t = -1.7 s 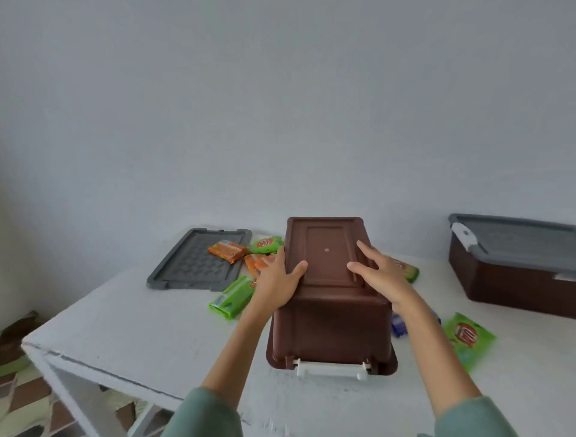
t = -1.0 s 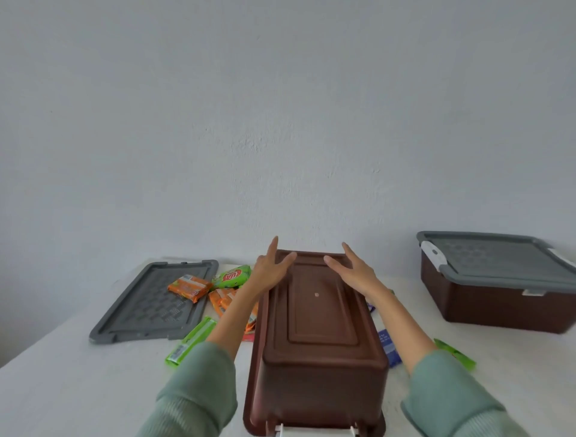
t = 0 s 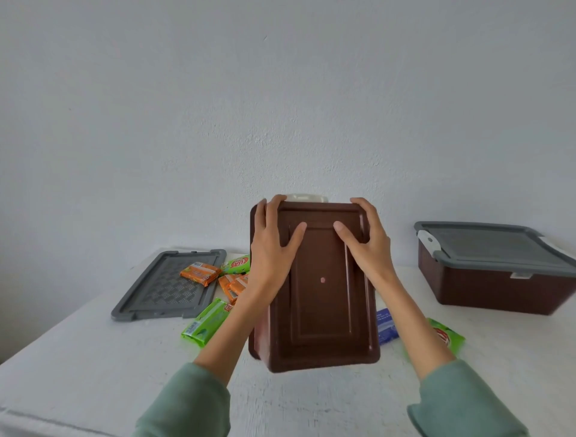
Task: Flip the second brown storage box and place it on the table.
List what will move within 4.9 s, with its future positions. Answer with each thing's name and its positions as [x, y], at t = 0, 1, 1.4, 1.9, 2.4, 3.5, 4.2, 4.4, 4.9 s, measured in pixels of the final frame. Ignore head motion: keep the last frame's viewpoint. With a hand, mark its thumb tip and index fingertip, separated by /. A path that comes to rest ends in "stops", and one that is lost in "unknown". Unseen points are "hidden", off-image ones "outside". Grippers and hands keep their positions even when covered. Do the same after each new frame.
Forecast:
brown storage box: [315, 284] [312, 306] [320, 323] [307, 349] [310, 349] [335, 369] [325, 354] [327, 354] [335, 358]
left hand: [302, 221]/[285, 193] [273, 198]/[261, 178] [271, 227]/[264, 187] [246, 326]/[255, 289] [266, 328]/[276, 290] [284, 284]/[317, 269] [280, 296]/[270, 265] [277, 305]/[264, 269] [280, 300]/[273, 267]
right hand: [336, 223]/[349, 200] [331, 198]/[349, 177] [345, 217]/[363, 170] [354, 318]/[360, 267] [354, 318]/[369, 264] [395, 365]/[393, 312] [383, 337]/[418, 299] [386, 334]/[415, 294] [378, 313]/[395, 276]

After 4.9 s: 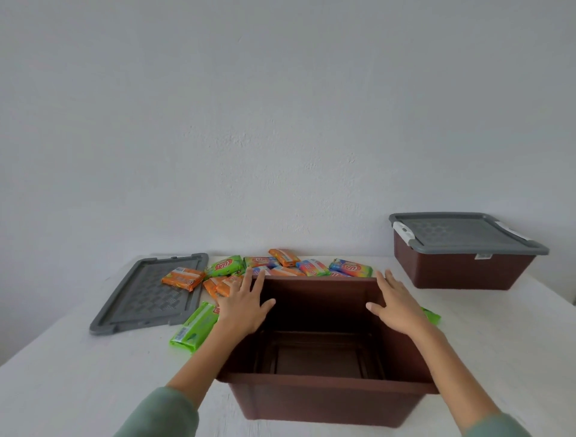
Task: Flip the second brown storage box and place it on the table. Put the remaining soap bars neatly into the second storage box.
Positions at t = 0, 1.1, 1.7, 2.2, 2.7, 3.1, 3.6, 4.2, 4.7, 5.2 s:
brown storage box: [324, 350] [320, 365] stops
orange soap bar: [284, 257] [284, 257] [281, 252] [286, 258] [291, 254] [292, 229] [283, 303] [294, 352] [289, 350] [289, 350]
rainbow soap bar: [312, 268] [312, 268] [310, 265] [315, 270] [325, 272] [328, 241] [356, 319] [331, 352] [346, 353] [346, 353]
left hand: [271, 297]/[262, 266] [283, 247]/[284, 240] [302, 255]/[296, 264] [291, 268]/[283, 243] [296, 258]/[294, 237] [300, 234]/[304, 209] [289, 316]/[313, 281] [294, 345]/[312, 324] [303, 249]/[308, 248] [268, 257]/[262, 249]
right hand: [365, 300]/[378, 265] [312, 250]/[314, 237] [304, 272]/[303, 259] [313, 274]/[305, 259] [320, 274]/[309, 255] [320, 246]/[313, 222] [348, 332]/[327, 291] [339, 343]/[319, 320] [322, 260]/[313, 251] [289, 261]/[289, 246]

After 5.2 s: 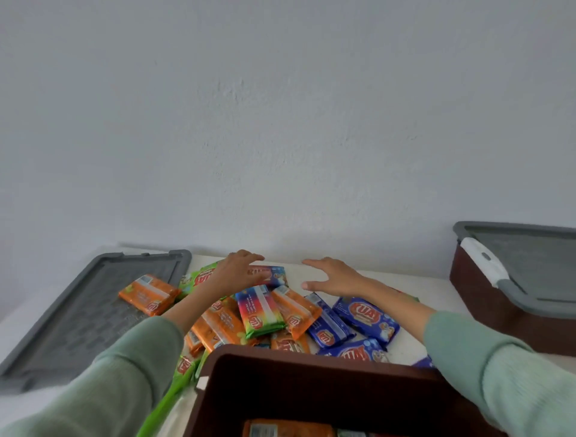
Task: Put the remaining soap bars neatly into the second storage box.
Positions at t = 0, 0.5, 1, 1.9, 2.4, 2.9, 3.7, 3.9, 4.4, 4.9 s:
rainbow soap bar: [265, 275] [263, 276] [265, 275] [302, 334] outside outside outside stops
orange soap bar: [295, 311] [293, 306] [293, 300] [401, 385] outside outside outside stops
rainbow soap bar: [259, 310] [259, 310] [259, 310] [259, 310] [259, 310] [259, 310] [259, 310] [270, 317] [273, 304] [277, 284]
rainbow soap bar: [391, 299] [391, 299] [391, 299] [391, 299] [391, 299] [391, 299] [391, 299] [379, 297] [385, 296] [385, 283]
left hand: [270, 273]/[262, 256] [269, 277]/[265, 261] [273, 283]/[271, 259] [322, 378]/[334, 298] outside/[350, 413] outside/[329, 418] [276, 327]/[290, 311] [281, 322]/[293, 299] [278, 318]/[293, 296] [288, 303]/[296, 271]
right hand: [299, 286]/[301, 258] [295, 328]/[286, 283] [293, 316]/[284, 283] outside/[354, 328] outside/[357, 409] outside/[343, 411] [367, 295]/[363, 266] [359, 302]/[353, 279] [376, 303]/[369, 279] [378, 292]/[368, 261]

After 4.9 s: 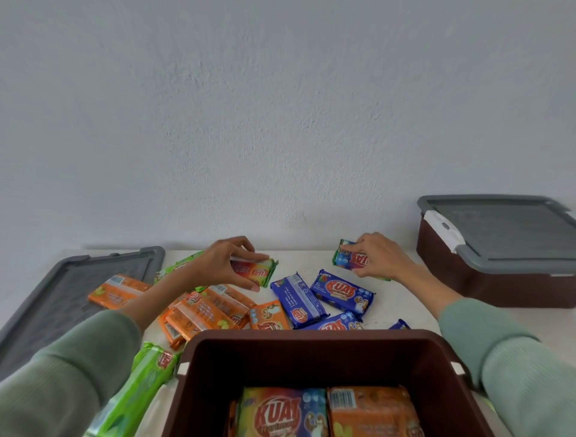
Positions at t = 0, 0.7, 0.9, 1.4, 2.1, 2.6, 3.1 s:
rainbow soap bar: [253, 269] [302, 412] [305, 420] [313, 430] [255, 396] stops
rainbow soap bar: [358, 259] [397, 392] [381, 427] [370, 428] hidden hidden hidden
orange soap bar: [120, 292] [120, 292] [120, 292] [120, 292] [120, 292] [107, 292] [113, 311]
green soap bar: [178, 267] [178, 267] [178, 267] [178, 267] [178, 267] [171, 279] [177, 274]
left hand: [264, 286]/[271, 256] outside/[334, 353] outside/[327, 370] outside/[334, 376] [144, 252]/[138, 244] [153, 278]/[114, 278] [134, 296]/[125, 282]
right hand: [352, 269]/[341, 241] [378, 428]/[335, 348] outside/[330, 383] outside/[316, 387] [172, 263]/[159, 238] [167, 287]/[157, 271] [176, 286]/[161, 263]

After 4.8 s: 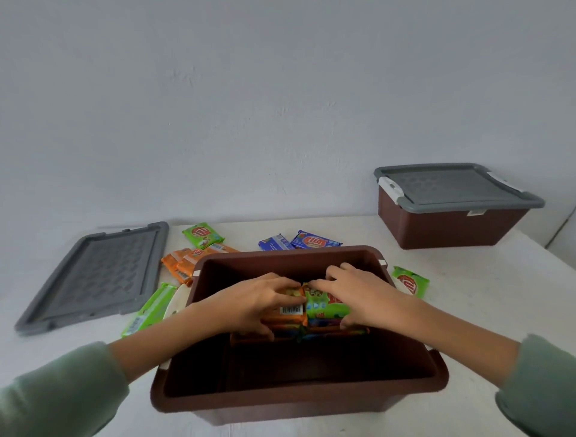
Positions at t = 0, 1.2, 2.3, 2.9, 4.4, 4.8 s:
blue soap bar: [276, 243] [284, 254] [275, 224] [268, 224] [279, 296] [270, 294]
blue soap bar: [316, 241] [316, 244] [319, 220] [325, 224] [330, 293] [344, 294]
left hand: [280, 329]/[312, 291] [285, 257]/[297, 236] [278, 233]/[280, 210] [280, 234]/[282, 207] [287, 312]/[301, 272] [276, 263]/[283, 243]
right hand: [332, 319]/[301, 275] [310, 245]/[301, 223] [309, 228]/[302, 200] [312, 237]/[288, 199] [324, 306]/[299, 261] [289, 272]/[278, 238]

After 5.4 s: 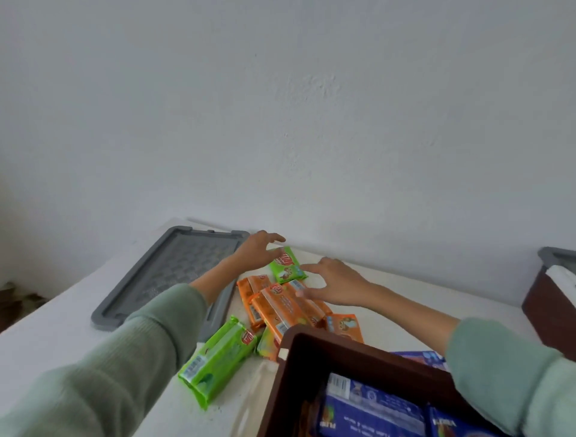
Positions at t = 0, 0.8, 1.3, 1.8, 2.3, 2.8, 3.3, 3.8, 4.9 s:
green soap bar: [286, 265] [283, 266] [274, 256] [294, 234] outside outside outside outside hidden
orange soap bar: [281, 311] [293, 299] [296, 298] [364, 275] outside outside outside outside hidden
orange soap bar: [253, 296] [253, 296] [253, 296] [253, 296] [253, 296] [253, 296] [253, 296] [253, 296] [269, 289]
orange soap bar: [309, 302] [309, 302] [309, 302] [309, 302] [309, 302] [309, 302] [309, 302] [309, 302] [309, 287]
left hand: [283, 251]/[283, 241] [297, 267]/[288, 256] [291, 270]/[280, 253] [307, 234]/[300, 211] outside outside outside outside [269, 305]/[278, 270]
right hand: [292, 291]/[294, 261] [288, 321]/[298, 292] [294, 319]/[294, 280] [348, 289]/[346, 236] outside/[455, 408] outside outside outside [304, 300]/[297, 267]

